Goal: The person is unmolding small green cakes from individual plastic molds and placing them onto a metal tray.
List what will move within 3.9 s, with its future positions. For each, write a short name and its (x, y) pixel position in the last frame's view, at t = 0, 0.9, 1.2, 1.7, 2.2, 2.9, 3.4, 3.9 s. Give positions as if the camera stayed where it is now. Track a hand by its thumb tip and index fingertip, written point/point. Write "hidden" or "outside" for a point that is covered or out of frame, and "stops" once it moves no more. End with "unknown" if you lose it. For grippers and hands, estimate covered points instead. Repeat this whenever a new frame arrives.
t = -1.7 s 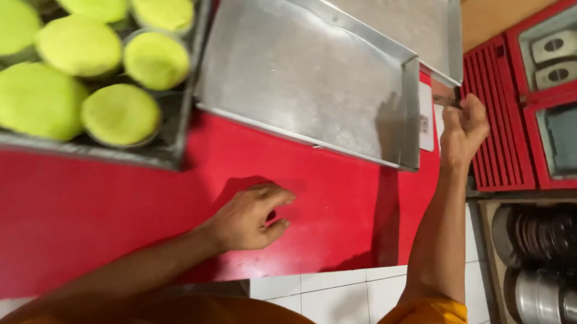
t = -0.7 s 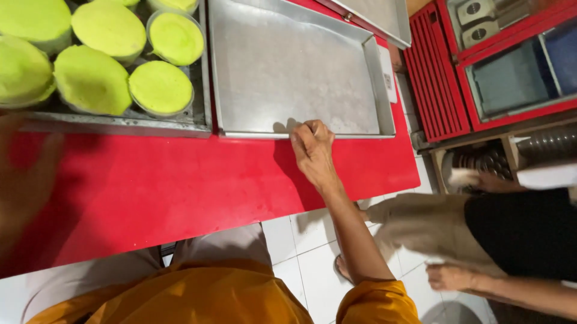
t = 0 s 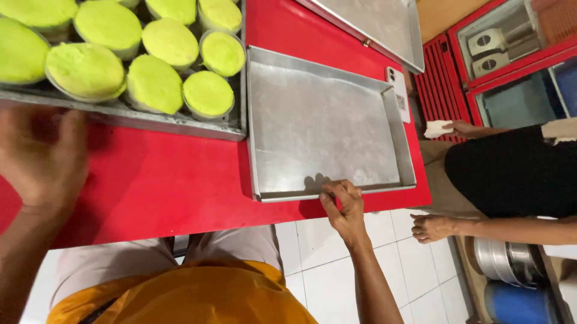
shallow metal baking tray: (326, 126) (329, 131) (329, 136) (311, 69) stops
perforated steamer tray of green cakes: (122, 59) (99, 20) (106, 17) (88, 7) (88, 4) outside (120, 45) (120, 45)
left hand: (74, 111)/(57, 115) outside outside outside outside outside (52, 105)/(21, 72) (162, 66)/(188, 80)
right hand: (324, 197)/(321, 192) (321, 193)/(315, 189) (317, 193)/(312, 188) (235, 161)/(241, 137) (243, 157)/(237, 136) (239, 136)/(238, 120) (196, 123)/(226, 80) (199, 140)/(233, 79)

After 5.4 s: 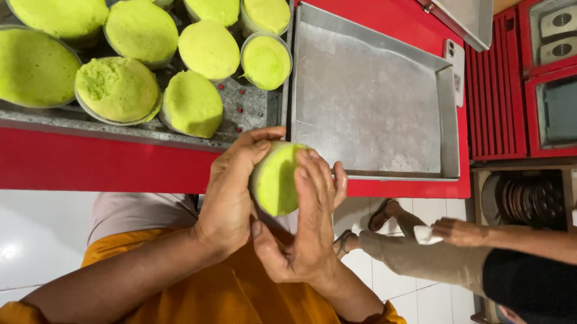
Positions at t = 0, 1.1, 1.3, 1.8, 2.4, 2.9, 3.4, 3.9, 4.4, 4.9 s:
green cake with golden top: (281, 178) (283, 173) (283, 177) (280, 170) (274, 174) (306, 170) (314, 150) (338, 148) (334, 150) (335, 141)
clear plastic cake mold: (278, 180) (283, 174) (281, 178) (280, 170) (278, 173) (299, 167) (320, 146) (351, 146) (415, 133) (426, 49)
left hand: (263, 146)/(281, 133) (272, 132)/(289, 141) (270, 142)/(289, 145) (259, 134)/(279, 138) (258, 135)/(278, 139) (276, 122)/(287, 120) (292, 108)/(315, 122) (315, 100)/(347, 118) (326, 110)/(341, 121) (330, 109)/(345, 119)
right hand: (263, 223)/(302, 171) (267, 209)/(285, 174) (267, 215)/(289, 173) (268, 210)/(296, 167) (263, 222)/(277, 176) (339, 159)/(304, 135) (311, 181)/(346, 135) (331, 173)/(376, 135) (410, 165)/(454, 134) (458, 43)/(419, 34)

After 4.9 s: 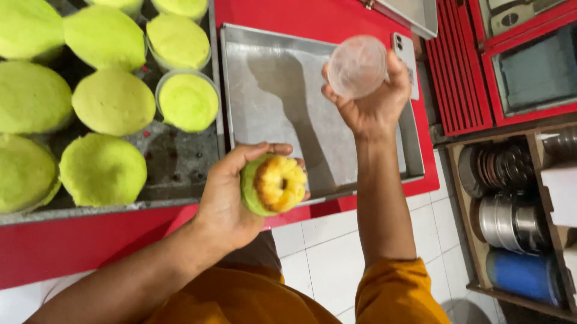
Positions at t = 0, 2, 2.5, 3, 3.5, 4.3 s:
green cake with golden top: (273, 184) (248, 55) (244, 57) (249, 53) stops
clear plastic cake mold: (357, 67) outside stops
green cake with yellow top: (188, 102) (188, 102) (188, 102) (181, 101) (178, 144) (216, 243)
clear plastic cake mold: (188, 102) (188, 102) (188, 102) (182, 101) (182, 146) (212, 240)
right hand: (390, 55)/(354, 45) (242, 71)/(253, 35) (239, 72)/(252, 45) (190, 141)/(194, 74) (189, 174)/(199, 112) (223, 274)/(192, 250)

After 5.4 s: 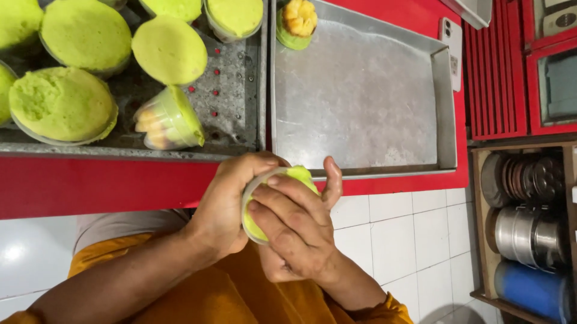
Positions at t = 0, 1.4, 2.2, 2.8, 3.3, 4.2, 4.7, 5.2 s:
green cake with yellow top: (278, 202) (336, 161) (335, 161) (353, 160) (356, 176) (342, 173) (351, 133) (351, 151)
clear plastic cake mold: (272, 202) (338, 163) (335, 156) (355, 157) (376, 173) (346, 173) (364, 134) (354, 150)
left hand: (273, 160)/(268, 180) (346, 129)/(362, 128) (354, 127)/(360, 126) (413, 153)/(404, 137) (435, 176)/(421, 158) (412, 181)/(410, 152) (399, 144)/(374, 133) (403, 144)/(371, 125)
right hand: (283, 241)/(253, 215) (360, 191)/(397, 154) (378, 191)/(392, 143) (379, 176)/(370, 137) (382, 171)/(374, 160) (382, 157)/(342, 138) (364, 163)/(350, 162) (386, 161)/(350, 135)

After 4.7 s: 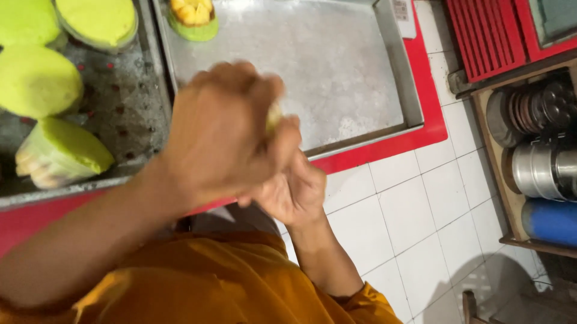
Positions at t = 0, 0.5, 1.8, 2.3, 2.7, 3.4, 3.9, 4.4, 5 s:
green cake with yellow top: (273, 119) (282, 137) (278, 147) (270, 137) (276, 142) (307, 168) (284, 136) (289, 148) (286, 153)
clear plastic cake mold: (273, 119) (282, 135) (280, 144) (268, 137) (278, 141) (309, 167) (288, 126) (289, 135) (289, 151)
left hand: (288, 127)/(258, 120) (304, 123)/(265, 110) (260, 108)/(274, 122) (255, 94)/(268, 122) (259, 105)/(274, 119) (261, 99)/(304, 120) (263, 114)/(266, 129) (290, 144)/(288, 108) (267, 111)/(287, 129)
right hand: (289, 149)/(268, 153) (309, 142)/(264, 123) (272, 140)/(273, 108) (259, 140)/(274, 117) (257, 131)/(269, 109) (282, 155)/(291, 136) (297, 157)/(305, 92) (309, 150)/(308, 101) (269, 173)/(296, 116)

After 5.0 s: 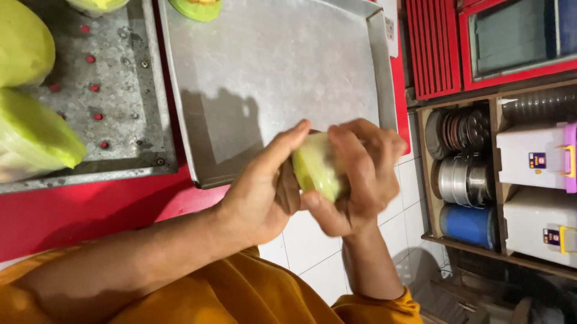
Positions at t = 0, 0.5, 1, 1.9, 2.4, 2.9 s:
green cake with yellow top: (320, 167) (316, 156) (313, 168) (338, 130) (291, 96) outside
clear plastic cake mold: (323, 167) (322, 157) (317, 174) (256, 52) (164, 6) (138, 32)
left hand: (298, 121)/(316, 142) (291, 113)/(324, 141) (311, 124)/(325, 150) (270, 112)/(234, 71) (126, 7)/outside (66, 10)/outside
right hand: (313, 190)/(337, 134) (357, 179)/(370, 143) (324, 204)/(333, 153) (337, 154)/(333, 116) (292, 121)/(285, 87) (246, 10)/outside

